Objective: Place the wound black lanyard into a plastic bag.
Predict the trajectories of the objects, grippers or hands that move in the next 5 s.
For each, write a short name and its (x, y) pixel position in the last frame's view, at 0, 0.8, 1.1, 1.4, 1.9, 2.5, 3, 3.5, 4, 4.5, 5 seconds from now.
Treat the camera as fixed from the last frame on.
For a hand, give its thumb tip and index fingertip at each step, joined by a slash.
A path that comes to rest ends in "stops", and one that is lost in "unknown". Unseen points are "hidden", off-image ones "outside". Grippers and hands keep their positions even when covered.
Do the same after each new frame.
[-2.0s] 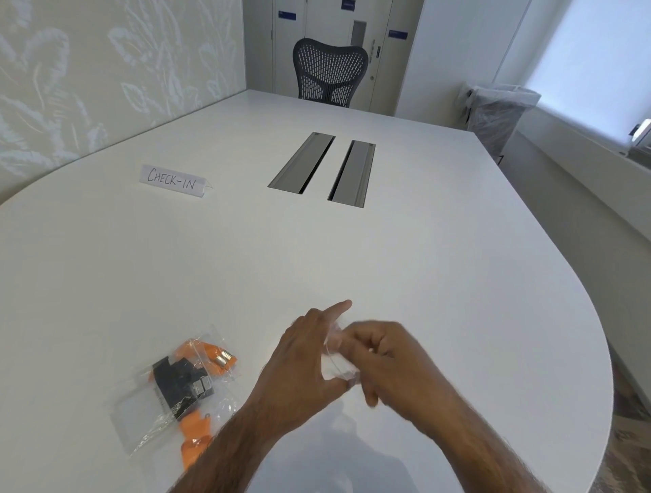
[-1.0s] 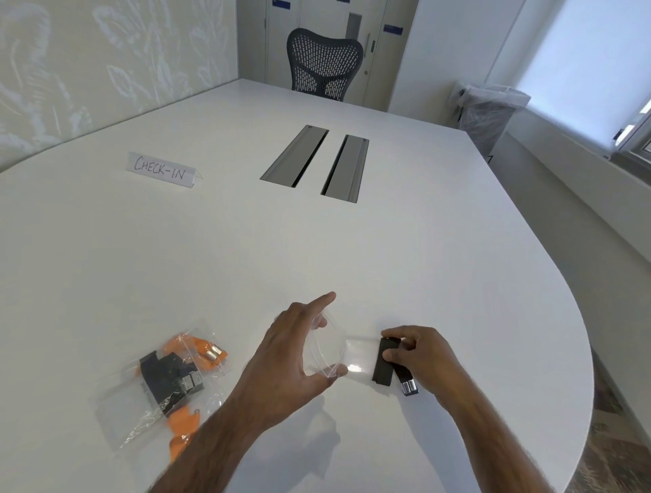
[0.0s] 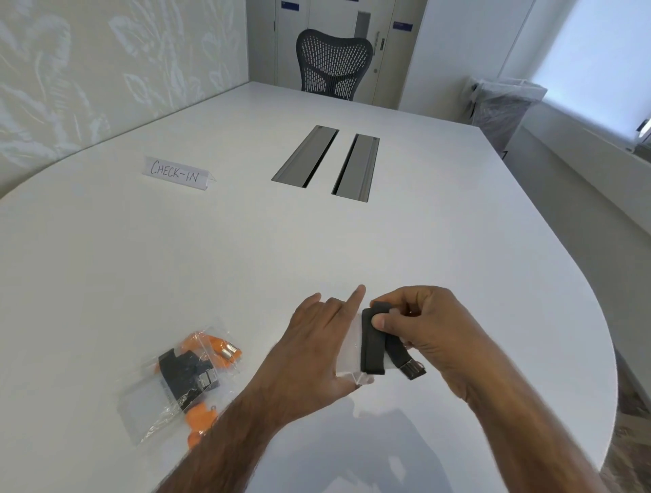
black lanyard with clear badge holder: (375, 343) (375, 359) (366, 345) (365, 344) (341, 330) (328, 334) (333, 346) (337, 357) (341, 369) (325, 344) (327, 335)
clear plastic bag: (350, 354) (362, 360) (355, 346) (355, 345) (337, 328) (328, 326) (351, 353) (351, 364) (338, 369) (321, 352) (326, 341)
left hand: (370, 374)/(357, 287) (384, 376)/(365, 279) (386, 380)/(355, 286) (384, 376)/(358, 317) (375, 350)/(341, 264) (358, 342)/(329, 257) (376, 366)/(361, 271) (383, 388)/(362, 280) (344, 335)/(345, 330) (319, 296)/(314, 317) (315, 290)/(328, 300)
right hand: (375, 322)/(371, 315) (355, 323)/(362, 332) (354, 314)/(366, 341) (354, 321)/(361, 347) (349, 329)/(345, 338) (340, 337)/(339, 341) (350, 362)/(352, 331) (339, 351)/(349, 331) (347, 345)/(352, 340) (349, 345)/(353, 338) (357, 332)/(335, 307)

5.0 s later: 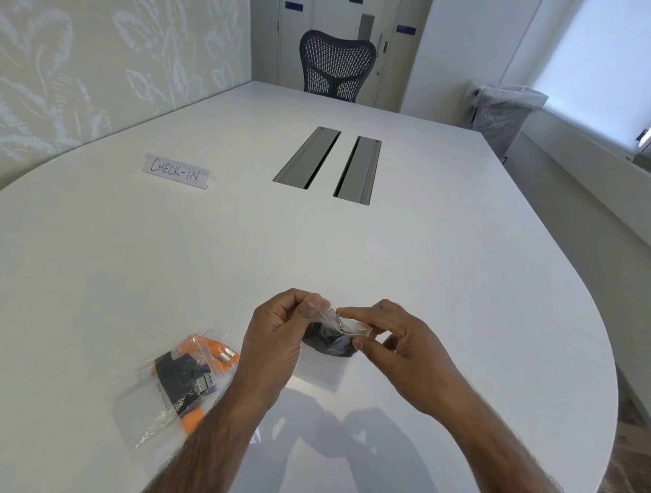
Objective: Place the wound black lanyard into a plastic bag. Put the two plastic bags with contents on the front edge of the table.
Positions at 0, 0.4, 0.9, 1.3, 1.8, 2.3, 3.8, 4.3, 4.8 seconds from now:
black lanyard with clear badge holder: (329, 342) (331, 342) (320, 342) (339, 345) (337, 353) (338, 355) (224, 459) (225, 439) (210, 422)
clear plastic bag: (328, 348) (330, 348) (320, 342) (336, 345) (337, 353) (338, 356) (221, 475) (216, 455) (181, 452)
plastic bag with orange and black lanyards: (179, 386) (179, 386) (179, 386) (179, 386) (179, 386) (179, 386) (202, 387) (193, 383) (180, 385)
left hand: (317, 295)/(330, 305) (311, 295)/(329, 302) (302, 290)/(317, 307) (352, 323)/(341, 312) (349, 323)/(345, 310) (344, 323)/(346, 314) (187, 370)/(188, 370) (166, 353)/(158, 331) (184, 364)/(166, 363)
right hand: (359, 339)/(338, 313) (360, 332)/(335, 314) (342, 337)/(339, 340) (357, 327)/(362, 343) (358, 326)/(356, 331) (356, 332)/(358, 327) (255, 443)/(253, 451) (231, 416)/(271, 382) (191, 424)/(212, 440)

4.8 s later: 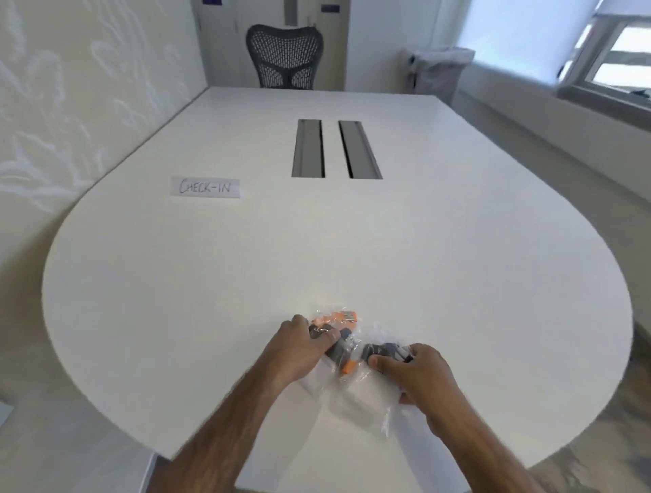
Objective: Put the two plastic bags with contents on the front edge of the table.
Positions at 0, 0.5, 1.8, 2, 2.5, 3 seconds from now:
black lanyard with clear badge holder: (381, 358) (376, 341) (212, 222) (195, 202) (193, 194) (188, 196)
clear plastic bag: (370, 384) (368, 366) (208, 236) (190, 215) (190, 206) (188, 208)
plastic bag with orange and black lanyards: (331, 348) (331, 348) (184, 236) (171, 213) (169, 201) (171, 203)
left hand: (333, 329)/(310, 337) (347, 336)/(340, 340) (195, 233)/(199, 233) (179, 212)/(183, 212) (179, 201)/(181, 204) (170, 200)/(167, 195)
right hand: (370, 363)/(387, 370) (368, 339)/(382, 336) (211, 226)/(220, 220) (192, 207)/(203, 202) (186, 200)/(196, 192) (182, 192)/(209, 186)

